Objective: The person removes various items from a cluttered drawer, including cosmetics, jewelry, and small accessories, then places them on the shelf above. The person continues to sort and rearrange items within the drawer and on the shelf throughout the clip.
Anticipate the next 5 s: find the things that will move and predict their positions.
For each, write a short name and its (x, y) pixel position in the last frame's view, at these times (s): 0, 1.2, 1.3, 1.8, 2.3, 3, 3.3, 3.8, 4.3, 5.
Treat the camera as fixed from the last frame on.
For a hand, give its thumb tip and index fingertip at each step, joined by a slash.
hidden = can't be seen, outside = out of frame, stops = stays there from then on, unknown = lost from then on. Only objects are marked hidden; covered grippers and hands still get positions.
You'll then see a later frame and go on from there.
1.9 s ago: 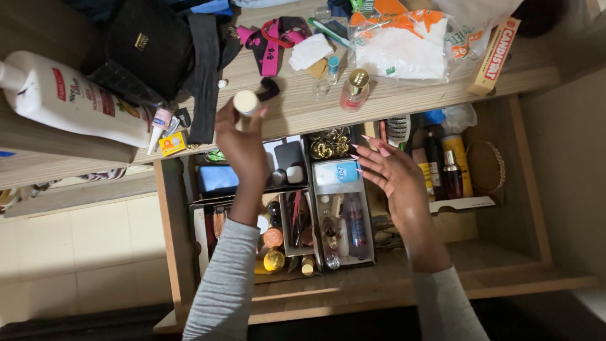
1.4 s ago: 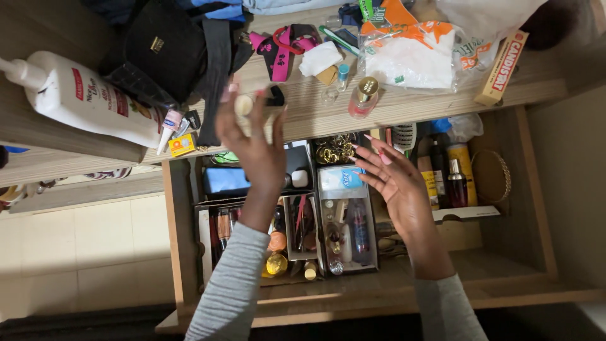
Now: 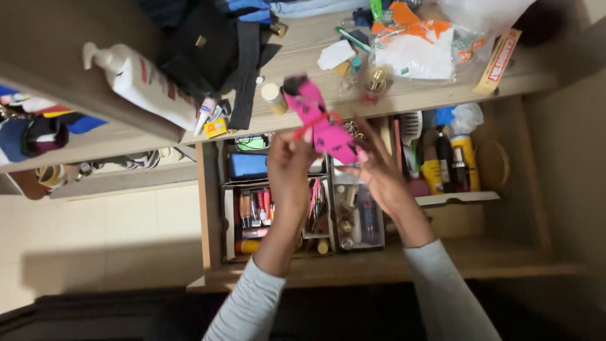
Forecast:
pink band with black print: (320, 121) (249, 236) (243, 232) (238, 228) (255, 234) (265, 231) (265, 227) (265, 228) (258, 239) (315, 206)
red hair tie: (315, 124) (240, 226) (236, 225) (233, 222) (245, 223) (253, 221) (255, 220) (262, 221) (237, 212) (223, 202)
small gold jewelry piece: hidden hidden hidden hidden (332, 170) (362, 149) (365, 149) hidden hidden hidden
left hand: (306, 131)/(298, 143) (250, 217)/(254, 218) (249, 215)/(250, 216) (250, 215)/(252, 214) (257, 212)/(260, 208) (262, 214)/(270, 213) (260, 214)/(270, 208) (261, 218)/(267, 197) (238, 213)/(241, 195) (213, 200)/(214, 178)
right hand: (358, 153)/(355, 114) (312, 152)/(305, 145) (315, 146)/(310, 141) (311, 147)/(309, 145) (334, 168)/(329, 159) (370, 154)/(364, 147) (379, 153)/(378, 146) (318, 183)/(319, 164) (289, 237)/(293, 232) (324, 190)/(327, 184)

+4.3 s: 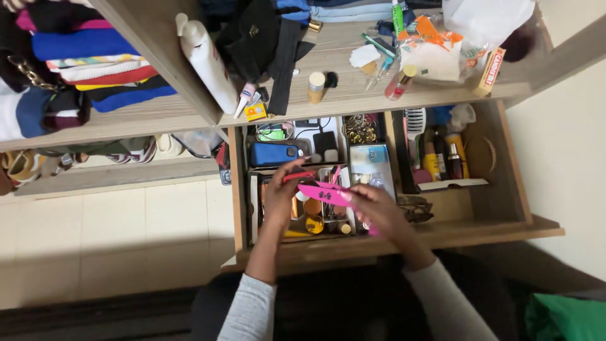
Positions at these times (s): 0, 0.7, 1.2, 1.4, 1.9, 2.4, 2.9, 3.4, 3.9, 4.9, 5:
pink band with black print: (327, 195) (373, 168) (369, 161) (357, 172) (356, 164) (366, 165) (350, 160) (334, 171) (328, 179) (327, 185) (334, 189)
red hair tie: (298, 176) (284, 168) (292, 165) (289, 159) (297, 162) (309, 189) (305, 189) (343, 198) hidden hidden hidden
left hand: (298, 178)/(302, 161) (275, 166)/(276, 147) (281, 160)/(282, 142) (319, 179)/(309, 139) (307, 179)/(310, 165) (307, 178)/(317, 174) (283, 166)/(291, 171) (303, 168)/(326, 178) (313, 176)/(319, 173) (320, 174)/(325, 163) (324, 179)/(326, 167)
right hand: (347, 197)/(344, 197) (376, 157)/(373, 155) (368, 170)/(365, 170) (360, 182)/(358, 188) (378, 173)/(376, 159) (409, 164)/(407, 148) (405, 170)/(394, 155) (352, 194)/(347, 167) (341, 200)/(337, 175) (346, 202)/(334, 182) (351, 201)/(332, 183)

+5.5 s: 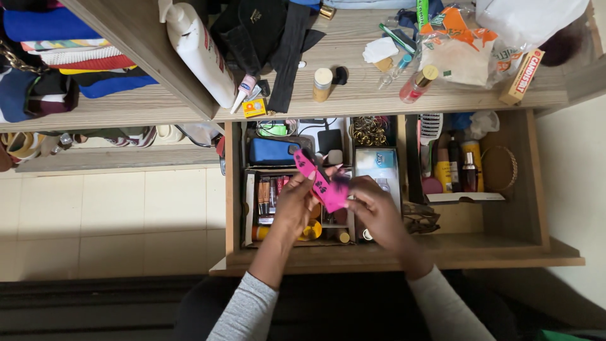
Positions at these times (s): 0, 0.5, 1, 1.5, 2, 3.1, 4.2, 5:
pink band with black print: (320, 182) (321, 186) (327, 187) (329, 187) (315, 184) (337, 182) (478, 165) (431, 144)
red hair tie: hidden hidden hidden hidden hidden (360, 187) (518, 176) (524, 169)
left hand: (311, 179)/(317, 171) (316, 181)/(320, 175) (326, 186)/(325, 177) (321, 177)/(325, 167) (303, 177)/(305, 172) (314, 180)/(309, 170) (438, 181)/(429, 176) (414, 152)/(413, 149)
right hand: (341, 206)/(336, 193) (337, 196)/(336, 173) (338, 195)/(337, 175) (340, 191)/(350, 160) (342, 186)/(348, 174) (349, 193)/(352, 178) (521, 172)/(528, 162) (543, 170)/(541, 159)

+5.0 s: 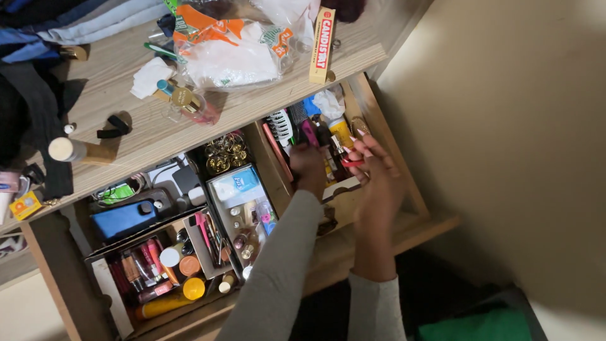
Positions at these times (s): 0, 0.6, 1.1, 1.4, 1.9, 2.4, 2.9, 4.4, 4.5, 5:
red hair tie: (353, 159) (367, 156) (363, 163) (364, 156) (330, 172) (291, 167) (306, 140) (311, 123) (312, 122) hidden
left hand: (307, 143)/(306, 140) (317, 140)/(316, 141) (317, 147)/(313, 146) (327, 151)/(329, 133) (327, 185)/(320, 163) (271, 162)/(291, 154) (304, 142)/(303, 136) (328, 135)/(315, 127) (326, 133)/(321, 128) (340, 131)/(341, 129)
right hand: (368, 156)/(369, 140) (376, 150)/(385, 135) (381, 149)/(384, 143) (384, 147)/(375, 131) (334, 159)/(340, 144) (318, 180)/(317, 168) (370, 156)/(376, 138) (376, 153)/(376, 138) (375, 154)/(376, 139) (378, 155)/(380, 141)

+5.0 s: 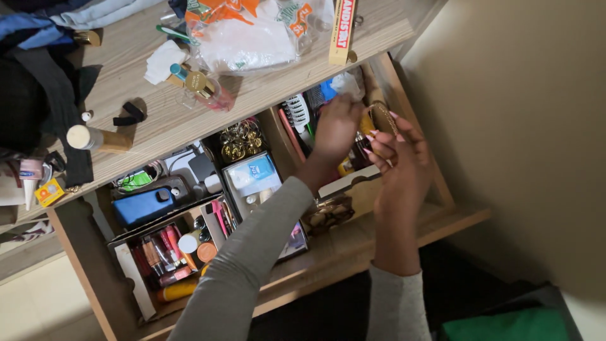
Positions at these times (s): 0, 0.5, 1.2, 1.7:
Candistat carton: (343, 28) (349, 19) (382, 10) (382, 10)
round gold earring: (351, 56) (362, 67) (376, 82) (402, 157)
left hand: (355, 114)/(357, 112) (347, 70)/(355, 50) (379, 84)/(375, 74) (360, 30)/(358, 23)
right hand: (397, 139)/(400, 123) (400, 137)/(399, 123) (403, 131)/(402, 119) (421, 136)/(411, 129)

